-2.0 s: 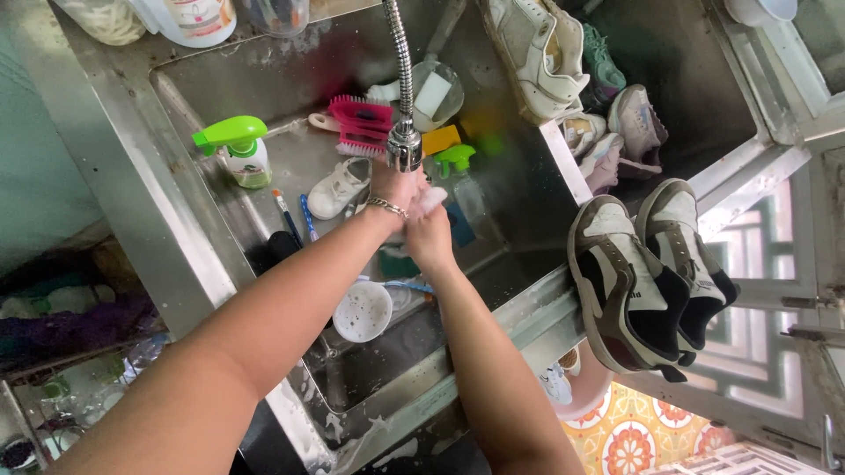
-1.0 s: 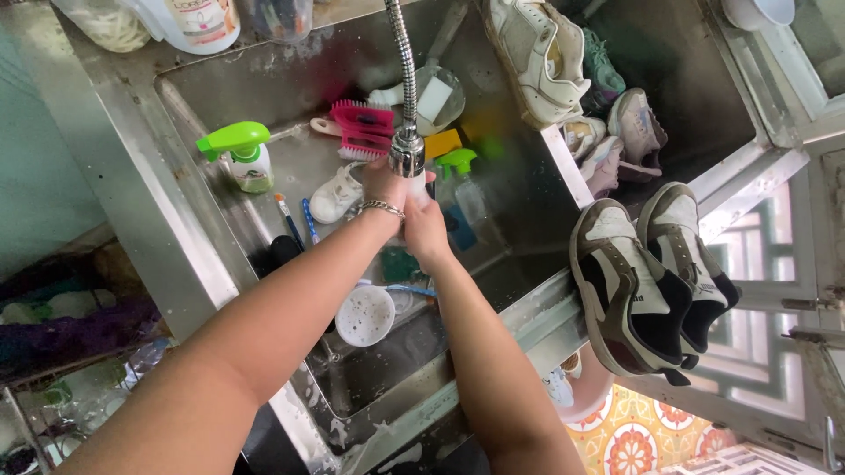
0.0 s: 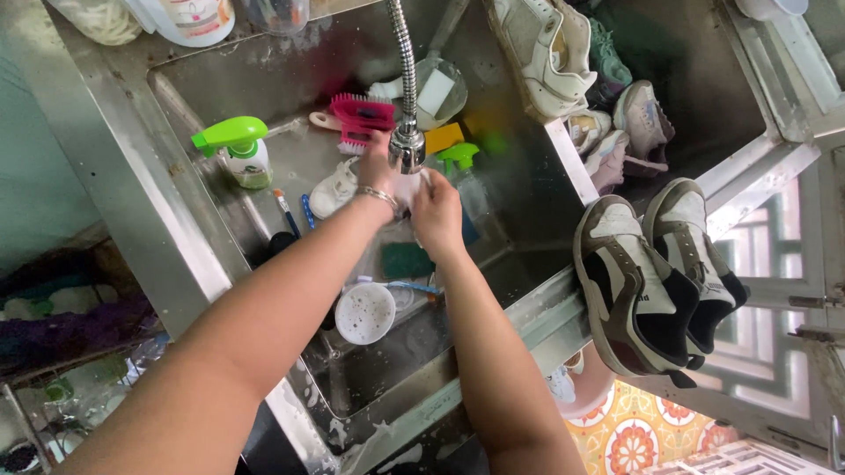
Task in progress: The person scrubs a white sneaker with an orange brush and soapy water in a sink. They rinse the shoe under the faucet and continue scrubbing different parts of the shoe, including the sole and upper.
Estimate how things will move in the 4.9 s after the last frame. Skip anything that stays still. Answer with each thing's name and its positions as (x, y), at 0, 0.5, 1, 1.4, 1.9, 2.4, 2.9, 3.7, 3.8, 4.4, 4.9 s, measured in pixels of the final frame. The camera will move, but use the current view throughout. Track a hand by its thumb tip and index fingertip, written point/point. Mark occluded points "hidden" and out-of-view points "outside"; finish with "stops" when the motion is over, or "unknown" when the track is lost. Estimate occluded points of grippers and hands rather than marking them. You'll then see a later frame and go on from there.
small white sneaker with green heel: (334, 189) (334, 189) (363, 203) (415, 262) (385, 276) (354, 230) (348, 193) (376, 208) (375, 208) (405, 226) (485, 235)
small white-grey insole: (409, 189) (400, 207) (406, 209) (454, 163) (430, 203) (427, 227) (418, 194) (410, 210) (413, 211) (433, 246) (451, 264)
left hand: (384, 134)/(396, 137) (389, 189)/(379, 184) (363, 201)/(359, 195) (375, 217)/(384, 223) (364, 193)/(389, 189) (328, 150)/(365, 175) (337, 135)/(361, 134) (335, 143)/(365, 134) (337, 146)/(368, 136) (363, 173)/(397, 159) (376, 179)/(441, 179)
right hand: (418, 184)/(415, 172) (410, 184)/(407, 157) (427, 163)/(421, 202) (435, 154)/(460, 171) (409, 188)/(419, 191) (409, 182)/(403, 202) (410, 216)/(430, 187) (403, 220)/(416, 205) (408, 212)/(419, 202) (419, 250)/(438, 236) (432, 268)/(463, 253)

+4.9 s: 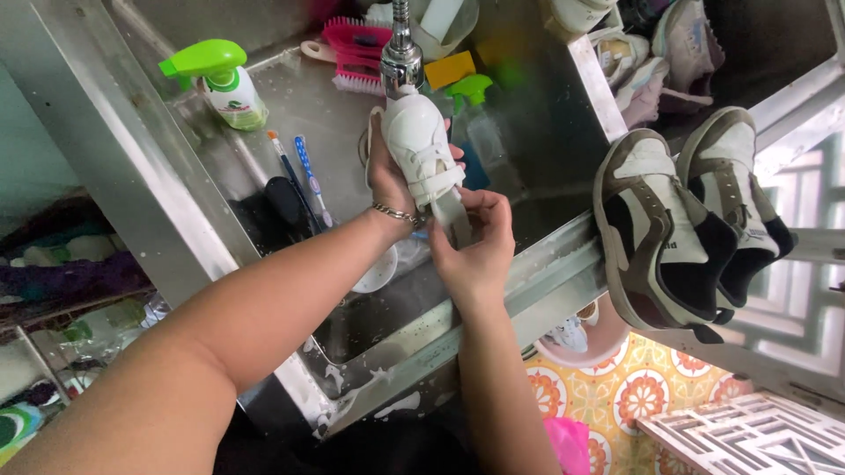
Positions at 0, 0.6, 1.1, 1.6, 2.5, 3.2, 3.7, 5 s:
small white sneaker with green heel: (424, 156) (436, 165) (429, 152) (433, 156) (383, 202) (324, 374) (317, 378) (308, 358)
cream brush with dark bristles: (370, 142) (370, 142) (370, 142) (370, 142) (370, 142) (370, 142) (281, 189) hidden
left hand: (368, 119)/(443, 119) (386, 128)/(457, 131) (386, 112)/(414, 102) (398, 114)/(436, 118) (386, 169)/(410, 197) (270, 365)/(326, 343) (286, 379)/(272, 401) (346, 386)/(342, 411)
right hand: (430, 219)/(464, 203) (447, 214)/(452, 206) (434, 223)/(439, 218) (448, 209)/(443, 197) (479, 182)/(484, 162) (416, 162)/(419, 134) (363, 170)/(371, 153) (410, 337)/(418, 305)

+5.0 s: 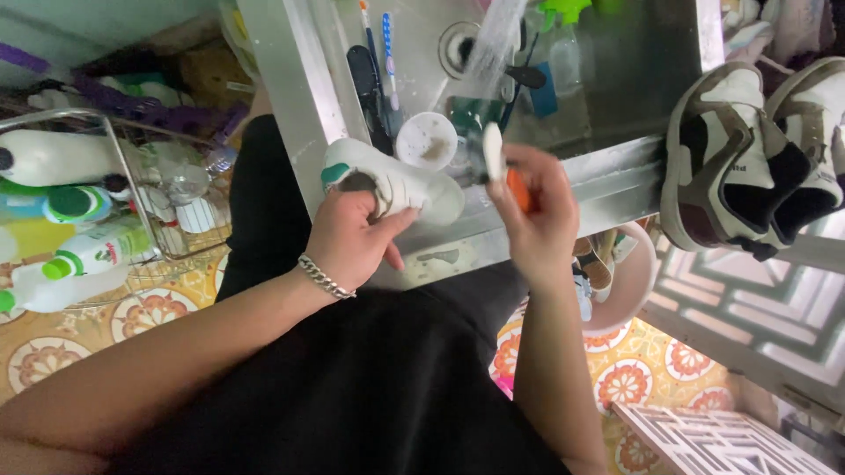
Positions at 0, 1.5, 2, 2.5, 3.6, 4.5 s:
small white sneaker with green heel: (389, 182) (429, 183) (431, 186) (433, 186) (430, 220) (414, 235)
orange-handled brush with white head: (506, 172) (464, 236) (464, 239) (476, 234) (502, 233) (474, 237)
left hand: (417, 215)/(406, 239) (449, 222)/(456, 228) (449, 226)/(458, 229) (457, 243)/(464, 226) (448, 253)/(429, 231) (431, 253)/(412, 237)
right hand: (487, 183)/(504, 154) (459, 238)/(470, 226) (467, 240)/(477, 233) (475, 233)/(483, 224) (491, 236)/(500, 219) (462, 243)/(470, 235)

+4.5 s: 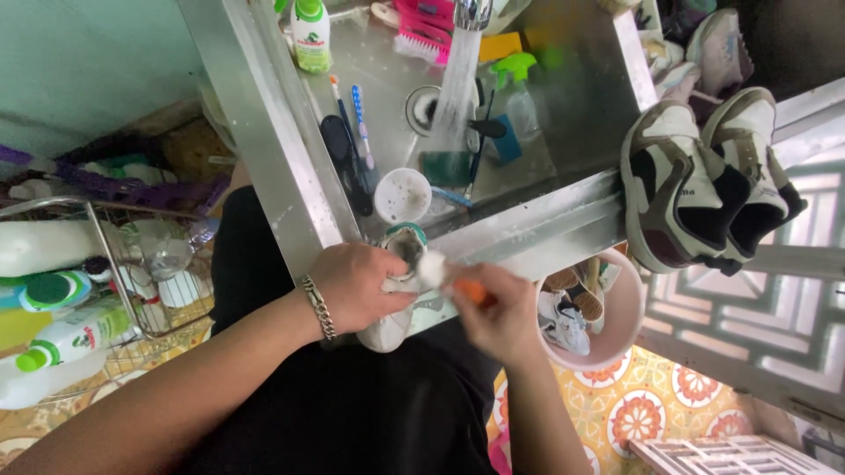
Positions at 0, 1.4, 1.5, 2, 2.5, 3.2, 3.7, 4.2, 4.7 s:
small white sneaker with green heel: (395, 284) (404, 248) (399, 244) (409, 257) (422, 256) (431, 255) stops
orange-handled brush with white head: (452, 280) (518, 264) (515, 281) (456, 294) (473, 292) (475, 299) (483, 295) (487, 290) (490, 284)
left hand: (413, 300)/(394, 286) (416, 269)/(384, 274) (412, 258)/(392, 266) (421, 270)/(420, 279) (426, 264)/(426, 267) (420, 260)/(426, 273) (417, 253)/(416, 269) (418, 250)/(414, 267) (419, 240)/(417, 266)
right hand: (441, 286)/(448, 278) (508, 269)/(514, 258) (505, 282)/(515, 269) (447, 296)/(459, 286) (459, 293)/(471, 289) (462, 299)/(474, 298) (468, 301)/(477, 299) (469, 297)/(480, 296) (470, 292)/(484, 289)

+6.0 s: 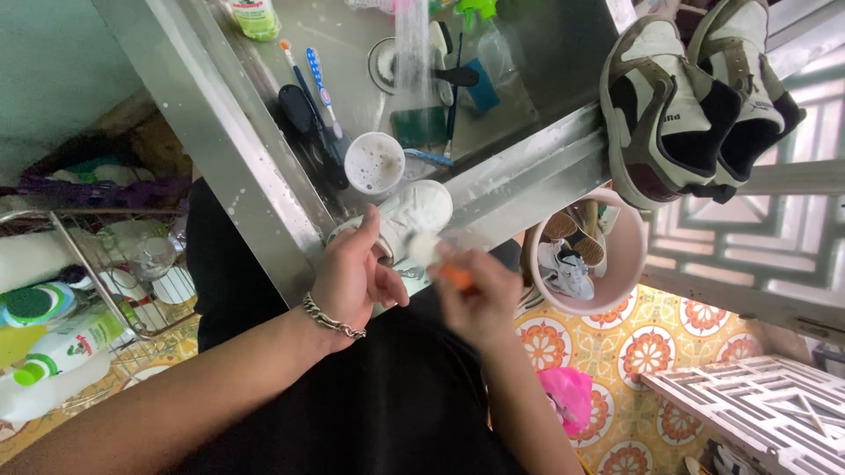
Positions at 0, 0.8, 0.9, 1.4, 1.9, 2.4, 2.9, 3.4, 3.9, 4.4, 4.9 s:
small white sneaker with green heel: (400, 222) (400, 224) (400, 223) (401, 222) (401, 220) (403, 220) (402, 224) (398, 230) (391, 225) (384, 87) (401, 31)
orange-handled brush with white head: (440, 264) (432, 269) (443, 263) (446, 271) (458, 263) (457, 263) (456, 259) (463, 256) (460, 247) (457, 91) (435, 78)
left hand: (374, 197)/(380, 236) (371, 204)/(391, 234) (370, 203)/(392, 236) (371, 204)/(387, 239) (372, 204)/(384, 240) (373, 202)/(385, 242) (367, 212)/(391, 244) (395, 253)/(402, 262) (388, 250)/(393, 255) (342, 87)/(349, 130) (357, 28)/(380, 54)
right hand: (435, 265)/(449, 260) (429, 267)/(440, 261) (426, 270)/(440, 260) (430, 278)/(445, 277) (442, 269)/(454, 267) (437, 270)/(450, 264) (441, 265)/(454, 260) (451, 262)/(462, 257) (444, 254)/(456, 248) (456, 94)/(468, 70) (439, 14)/(427, 29)

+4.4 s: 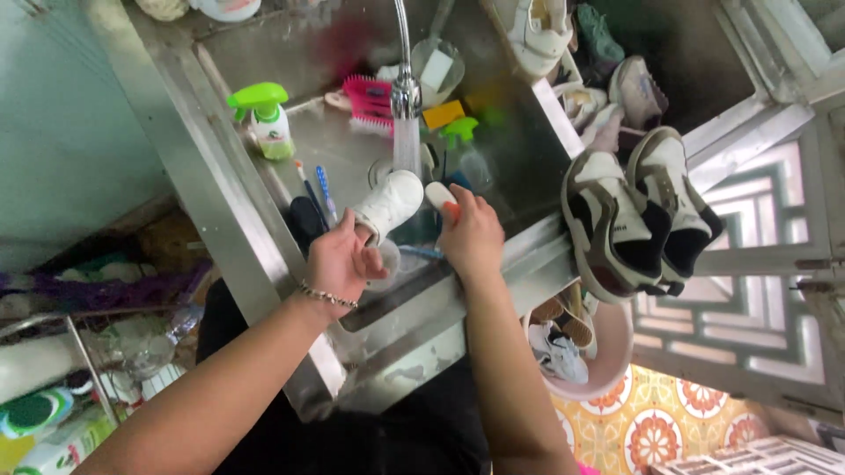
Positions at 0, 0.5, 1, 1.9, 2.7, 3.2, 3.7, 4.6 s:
small white sneaker with green heel: (385, 207) (398, 159) (413, 144) (428, 136) (423, 136) (422, 142) (422, 146) (413, 154)
orange-handled brush with white head: (445, 203) (426, 193) (427, 192) (434, 195) hidden hidden hidden hidden
left hand: (352, 208)/(356, 240) (363, 158)/(380, 176) (381, 137)/(393, 154) (417, 133)/(415, 151) (402, 132)/(390, 148) (412, 133)/(409, 141) (412, 133)/(413, 143) (396, 117)/(400, 125)
right hand: (444, 206)/(453, 188) (429, 148)/(419, 155) (441, 136)/(430, 143) (460, 127)/(449, 133) (435, 135)/(451, 123) (425, 128)/(429, 136) (424, 122)/(444, 141) (433, 140)/(427, 159)

